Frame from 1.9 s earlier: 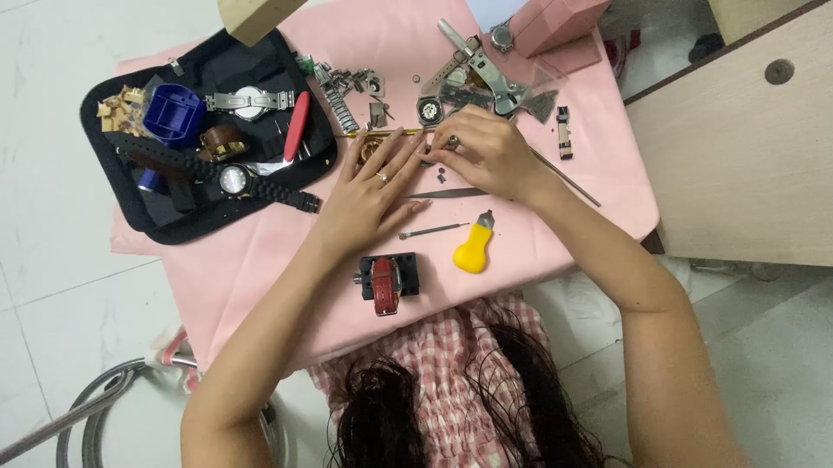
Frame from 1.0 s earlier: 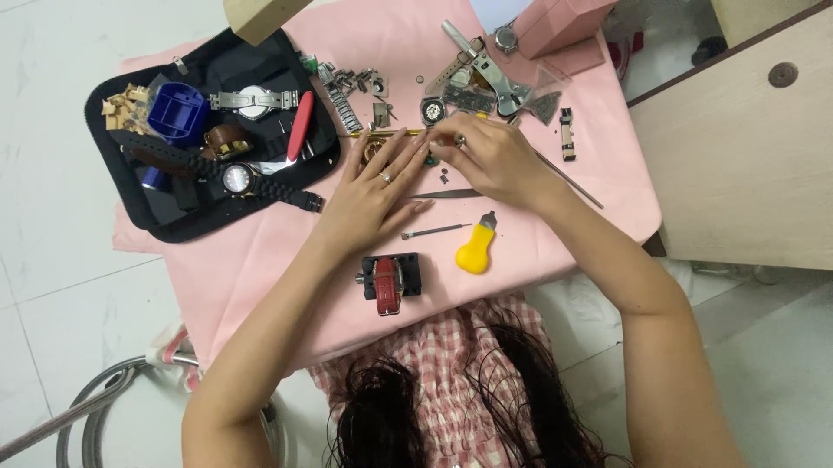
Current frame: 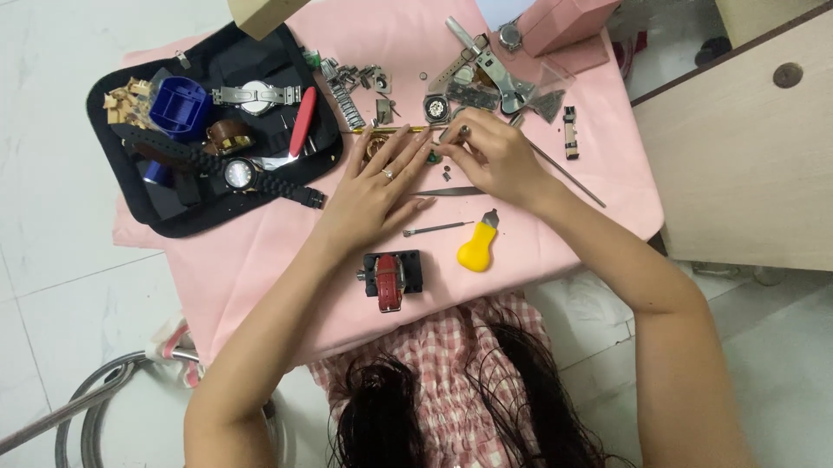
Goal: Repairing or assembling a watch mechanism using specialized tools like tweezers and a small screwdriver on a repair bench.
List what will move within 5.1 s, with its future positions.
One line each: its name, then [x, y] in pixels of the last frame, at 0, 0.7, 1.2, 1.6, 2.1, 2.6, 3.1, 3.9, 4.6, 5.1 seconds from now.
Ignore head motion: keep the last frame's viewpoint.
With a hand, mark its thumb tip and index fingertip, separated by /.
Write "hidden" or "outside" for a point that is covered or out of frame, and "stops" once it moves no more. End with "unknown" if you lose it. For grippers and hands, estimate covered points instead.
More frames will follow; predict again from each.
small metal precision screwdriver: [454, 138] [454, 137] [455, 140] [453, 144] [452, 146] [458, 144] [453, 139] [435, 147] [440, 160] [429, 165]
left hand: [430, 201]/[435, 146] [429, 202]/[434, 145] [432, 202]/[435, 146] [429, 201]/[434, 147] [428, 201]/[434, 147] [429, 201]/[432, 147] [428, 202]/[433, 147] [428, 202]/[428, 150] [428, 209]/[426, 154] [420, 207]/[414, 154]
right hand: [434, 147]/[442, 147] [438, 140]/[447, 143] [436, 142]/[451, 148] [436, 149]/[444, 148] [437, 145]/[453, 150] [440, 149]/[440, 147] [437, 145]/[447, 150] [432, 155]/[437, 156] [422, 167]/[427, 164] [412, 171]/[417, 166]

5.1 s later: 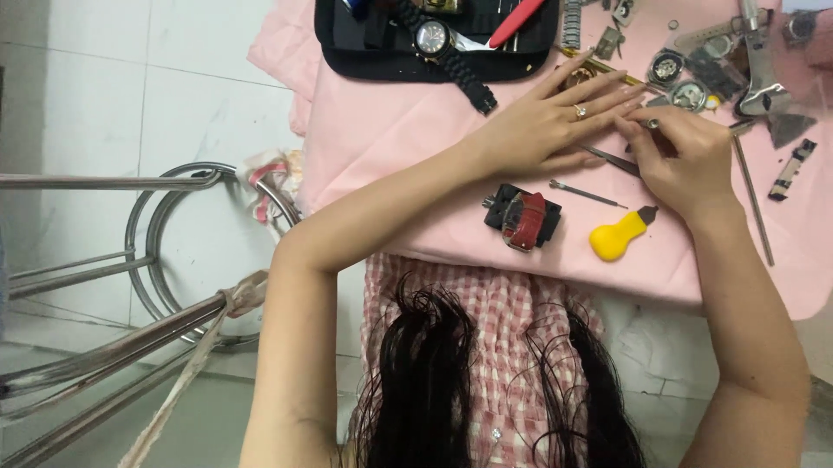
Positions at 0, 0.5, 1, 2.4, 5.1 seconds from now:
small metal precision screwdriver: [644, 125] [671, 119] [692, 121] [742, 99] [717, 201]
left hand: [605, 164]/[643, 104] [588, 125]/[644, 95] [664, 225]/[703, 237] [632, 79]/[682, 75] [622, 131]/[654, 117]
right hand: [620, 122]/[627, 119] [651, 109]/[649, 109] [671, 103]/[669, 106] [762, 85]/[750, 85] unknown

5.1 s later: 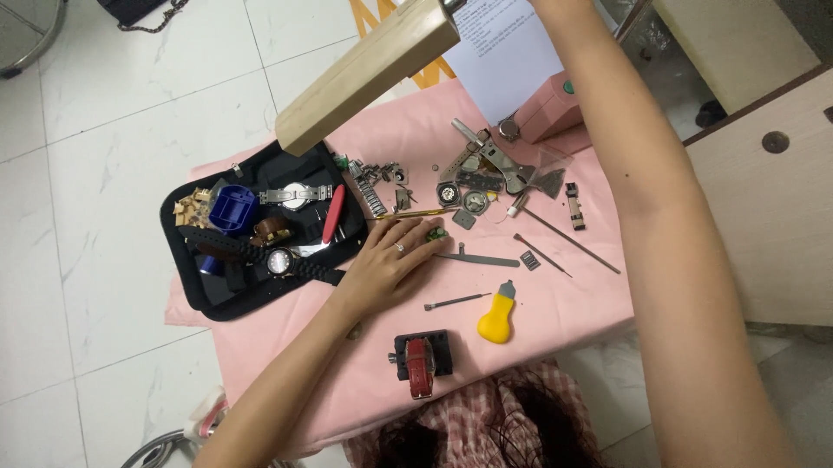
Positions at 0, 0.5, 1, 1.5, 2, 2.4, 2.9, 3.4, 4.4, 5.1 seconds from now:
small metal precision screwdriver: [541, 255] [541, 255] [541, 255] [541, 255] [541, 255] [541, 255] [541, 255] [541, 255] [476, 185] [468, 199]
white printed paper sheet: [505, 49] [505, 49] [505, 49] [492, 3] [474, 2] [479, 1] outside [498, 32] [496, 84] [496, 84]
left hand: [433, 261]/[445, 243] [434, 223]/[436, 209] [412, 89]/[449, 57] [412, 105]/[431, 55] [417, 108]/[413, 52] [433, 84]/[414, 28] [452, 39]/[422, 2] [426, 63]/[406, 54] [429, 257]/[444, 241] [414, 246]/[431, 221]

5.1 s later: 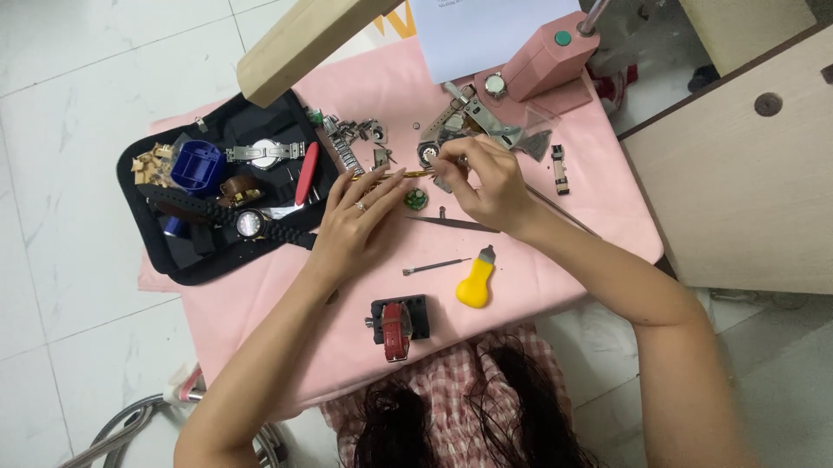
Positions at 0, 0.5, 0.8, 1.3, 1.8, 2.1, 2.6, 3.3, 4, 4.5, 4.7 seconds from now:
small metal precision screwdriver: [452, 161] [443, 163] [440, 169] [429, 174] stops
left hand: [392, 209]/[410, 183] [378, 195]/[385, 176] [373, 196]/[370, 169] [379, 203]/[370, 183] [382, 206]/[372, 183] [381, 199]/[372, 180] [388, 203]/[377, 180] [390, 206]/[374, 184] [379, 203]/[372, 179] stops
right hand: [434, 161]/[439, 163] [428, 161]/[438, 164] [426, 169]/[435, 171] [421, 177]/[431, 175] [419, 177]/[430, 175] [420, 178]/[429, 177] stops

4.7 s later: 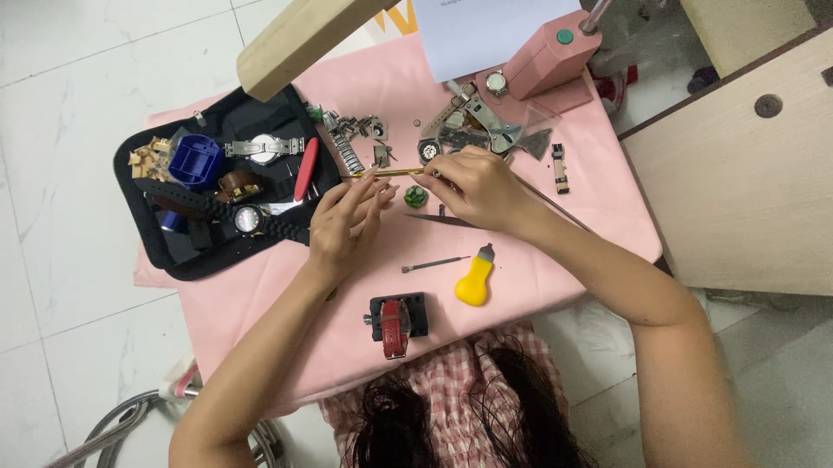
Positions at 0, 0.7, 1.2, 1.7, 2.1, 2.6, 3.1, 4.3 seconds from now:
small metal precision screwdriver: [428, 173] [428, 172] [427, 173] [426, 176] [425, 177] [450, 166] [454, 178] [441, 189]
left hand: [379, 195]/[370, 172] [389, 201]/[366, 175] [391, 200]/[367, 173] [385, 192]/[353, 160] [374, 196]/[319, 139] [391, 224]/[340, 152] [400, 243]/[369, 167] [396, 238]/[374, 163]
right hand: [417, 179]/[427, 177] [418, 178]/[427, 176] [418, 178]/[426, 177] [418, 181]/[424, 177] [416, 182]/[425, 180] [431, 168]/[432, 166] [436, 178]/[429, 192] [419, 195]/[416, 208]

